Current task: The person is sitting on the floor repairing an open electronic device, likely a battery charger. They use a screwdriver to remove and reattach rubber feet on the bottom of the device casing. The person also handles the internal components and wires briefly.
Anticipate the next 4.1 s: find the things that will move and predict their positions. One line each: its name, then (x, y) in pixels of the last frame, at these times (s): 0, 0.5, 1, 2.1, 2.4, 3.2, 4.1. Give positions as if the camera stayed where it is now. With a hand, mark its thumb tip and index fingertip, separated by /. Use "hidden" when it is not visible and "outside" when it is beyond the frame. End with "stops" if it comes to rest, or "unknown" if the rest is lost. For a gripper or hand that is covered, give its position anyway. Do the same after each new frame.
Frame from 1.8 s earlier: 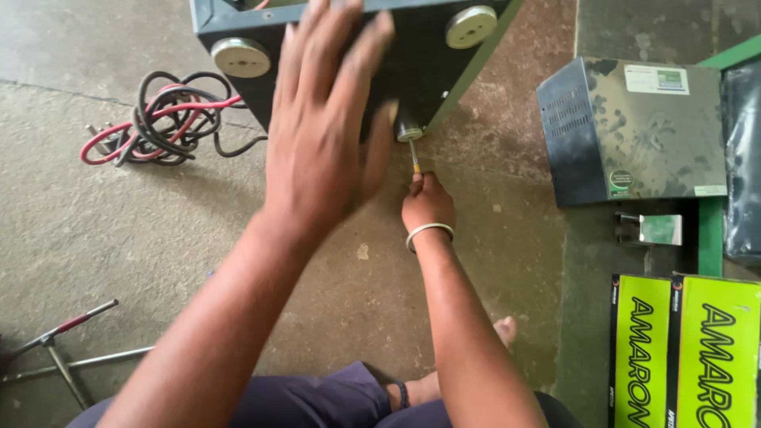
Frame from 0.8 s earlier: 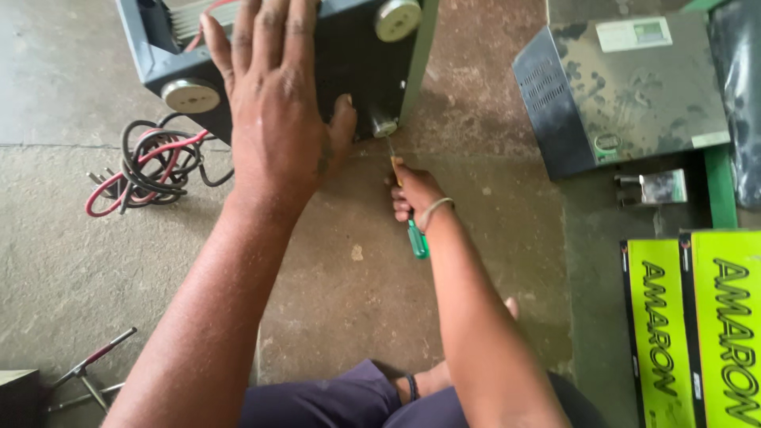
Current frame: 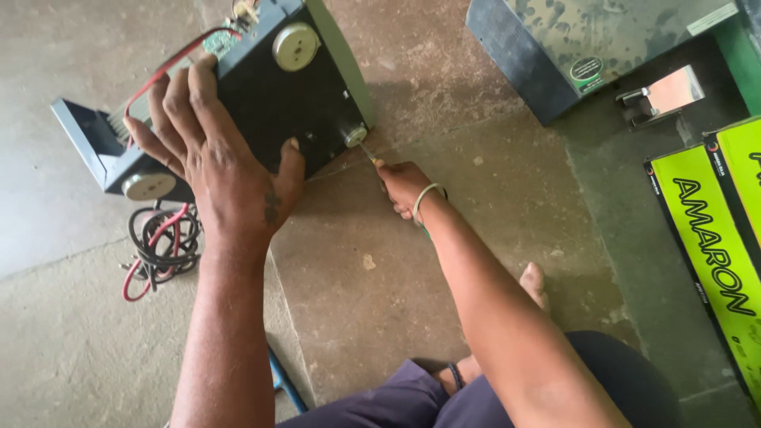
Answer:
green-handled screwdriver with yellow shaft: (388, 176) (388, 188) (385, 180) (387, 179) (396, 199) (431, 187) (383, 155)
open dark metal device with round feet: (232, 107) (236, 106) (248, 107) (246, 115) (241, 111) (276, 128) (223, 103)
left hand: (289, 151)/(198, 65) (293, 154)/(200, 58) (275, 168)/(207, 69) (275, 171)/(208, 74) (270, 166)/(197, 61) (309, 129)/(265, 80) (265, 70)/(240, 68)
right hand: (378, 161)/(386, 189) (377, 168)/(378, 188) (381, 169)/(384, 183) (376, 164)/(381, 193) (380, 185)/(381, 195) (437, 208)/(432, 199) (349, 153)/(364, 154)

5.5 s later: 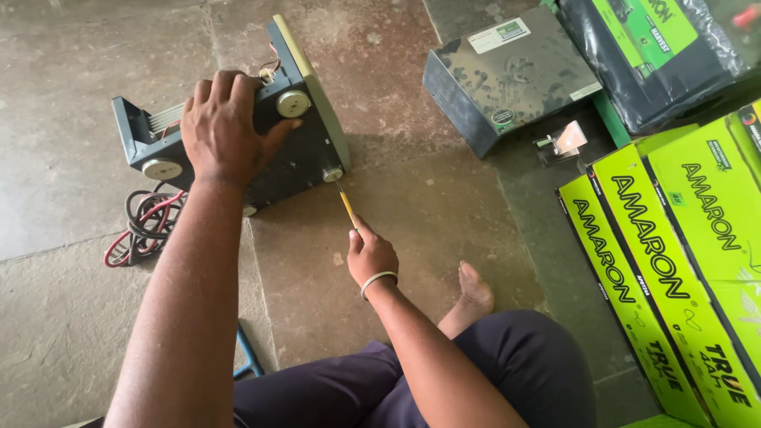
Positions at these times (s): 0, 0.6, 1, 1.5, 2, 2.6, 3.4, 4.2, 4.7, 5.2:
green-handled screwdriver with yellow shaft: (353, 219) (352, 217) (352, 217) (351, 219) (348, 219) (350, 222) (347, 226) (356, 180) (333, 177) (326, 180)
open dark metal device with round feet: (247, 131) (242, 131) (242, 131) (246, 130) (246, 132) (256, 131) (244, 141) (223, 141) (242, 139) (230, 146)
left hand: (294, 125)/(257, 86) (290, 126)/(254, 88) (290, 126)/(255, 89) (300, 130)/(251, 88) (307, 71)/(249, 50) (307, 80)/(265, 66) (316, 84)/(274, 68) (288, 126)/(256, 67) (299, 125)/(269, 69) (293, 119)/(263, 69)
right hand: (353, 235)/(355, 213) (354, 233)/(354, 212) (353, 232)/(354, 213) (351, 245)/(354, 218) (352, 229)/(355, 235) (353, 227)/(351, 250) (348, 226)/(351, 246) (365, 218)/(363, 180) (342, 215)/(334, 178) (342, 217)/(329, 182)

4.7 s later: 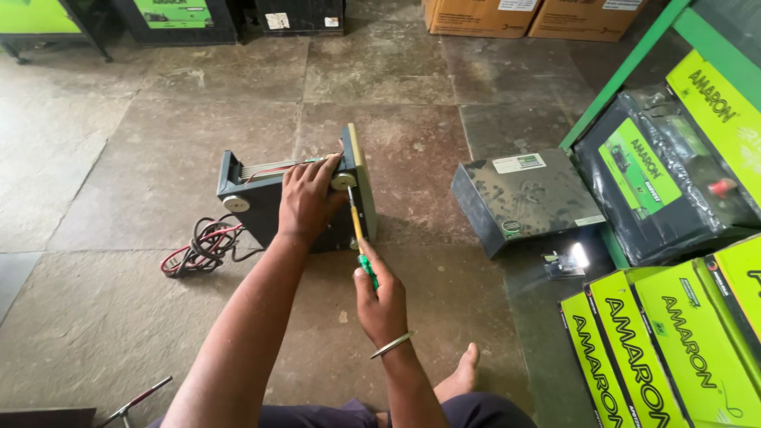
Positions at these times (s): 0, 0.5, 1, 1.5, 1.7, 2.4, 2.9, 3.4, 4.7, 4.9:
green-handled screwdriver with yellow shaft: (360, 238) (354, 240) (356, 240) (352, 239) (363, 237) (361, 254) (266, 272) (254, 263) (228, 273) (235, 277)
open dark metal device with round feet: (300, 196) (290, 199) (290, 200) (285, 201) (284, 196) (282, 209) (276, 203) (284, 194) (334, 179) (341, 181)
left hand: (345, 195)/(335, 153) (342, 190)/(331, 152) (341, 189)/(331, 153) (336, 189)/(326, 155) (335, 189)/(325, 155) (329, 205)/(324, 164) (244, 227)/(186, 196) (221, 222)/(175, 192) (227, 217)/(195, 194) (227, 217)/(198, 194)
right hand: (360, 269)/(361, 239) (360, 272)/(356, 242) (359, 268)/(360, 238) (353, 253)/(357, 231) (374, 248)/(367, 244) (372, 252)/(354, 255) (265, 298)/(272, 269) (256, 290)/(260, 260) (224, 292)/(231, 262) (230, 285)/(236, 262)

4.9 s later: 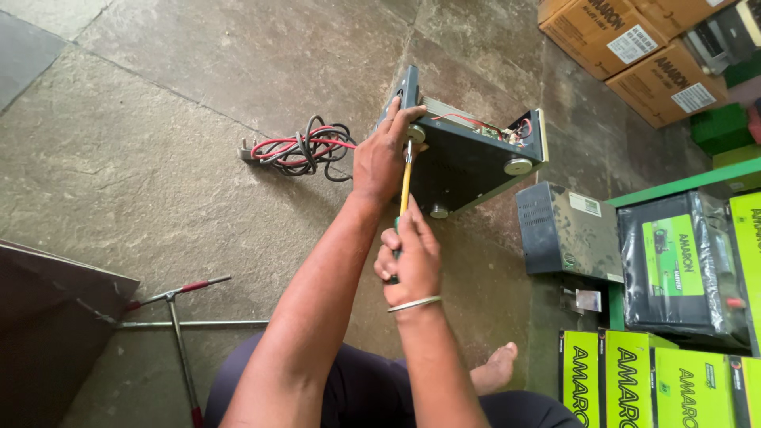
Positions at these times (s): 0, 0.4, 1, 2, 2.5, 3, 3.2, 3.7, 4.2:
green-handled screwdriver with yellow shaft: (404, 207) (402, 229) (368, 235) (361, 234) (359, 235) (362, 237) (362, 233) (359, 234) (381, 253)
open dark metal device with round feet: (460, 151) (445, 152) stops
left hand: (422, 143)/(420, 106) (365, 132)/(363, 111) (371, 205)/(367, 196) (367, 193)/(358, 190) (349, 168)/(349, 168) (344, 166)/(344, 167) (346, 166)/(347, 167) (343, 164)/(346, 167) (346, 185)/(342, 174)
right hand: (405, 215)/(404, 191) (400, 242)/(399, 218) (363, 253)/(370, 233) (359, 245)/(354, 240) (361, 235)/(348, 246) (367, 225)/(355, 245) (366, 223)/(355, 245) (366, 215)/(357, 238) (376, 254)/(380, 270)

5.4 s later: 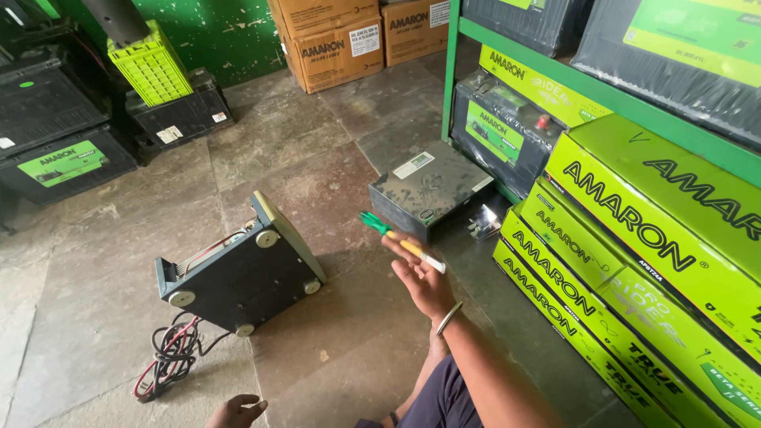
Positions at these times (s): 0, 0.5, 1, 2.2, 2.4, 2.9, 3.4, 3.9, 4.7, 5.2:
green-handled screwdriver with yellow shaft: (400, 240) (372, 324) (342, 279) (337, 274) (333, 283) (333, 292) (332, 297) (354, 282) (341, 316) (373, 272)
right hand: (395, 261)/(393, 238) (363, 320)/(368, 326) (359, 295)/(337, 272) (345, 311)/(323, 272) (354, 300)/(315, 290) (359, 300)/(319, 298) (337, 329)/(323, 297) (320, 346)/(319, 280) (346, 308)/(337, 311) (364, 283)/(367, 274)

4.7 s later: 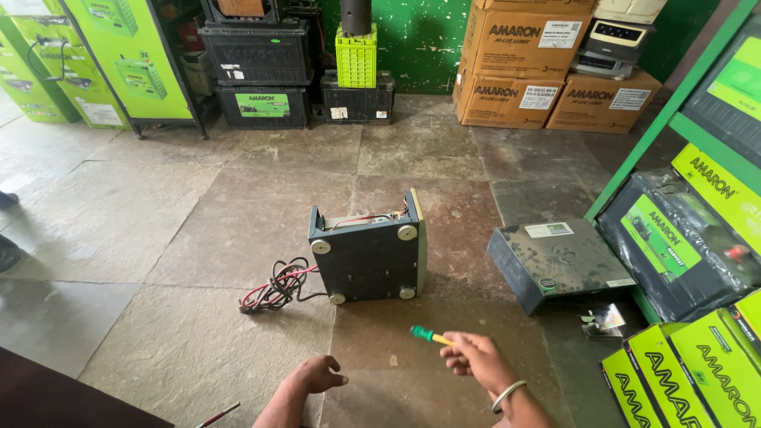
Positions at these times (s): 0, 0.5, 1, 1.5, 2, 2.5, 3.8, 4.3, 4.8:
green-handled screwdriver with yellow shaft: (445, 341) (494, 316) (482, 318) (485, 321) (508, 294) (519, 324) (494, 319) (500, 316) (480, 334)
right hand: (455, 336)/(441, 334) (481, 322)/(485, 316) (485, 324)/(479, 329) (486, 324)/(474, 323) (488, 328)/(499, 294) (497, 319)/(493, 328) (485, 325)/(491, 318) (496, 324)/(503, 296) (479, 339)/(480, 329)

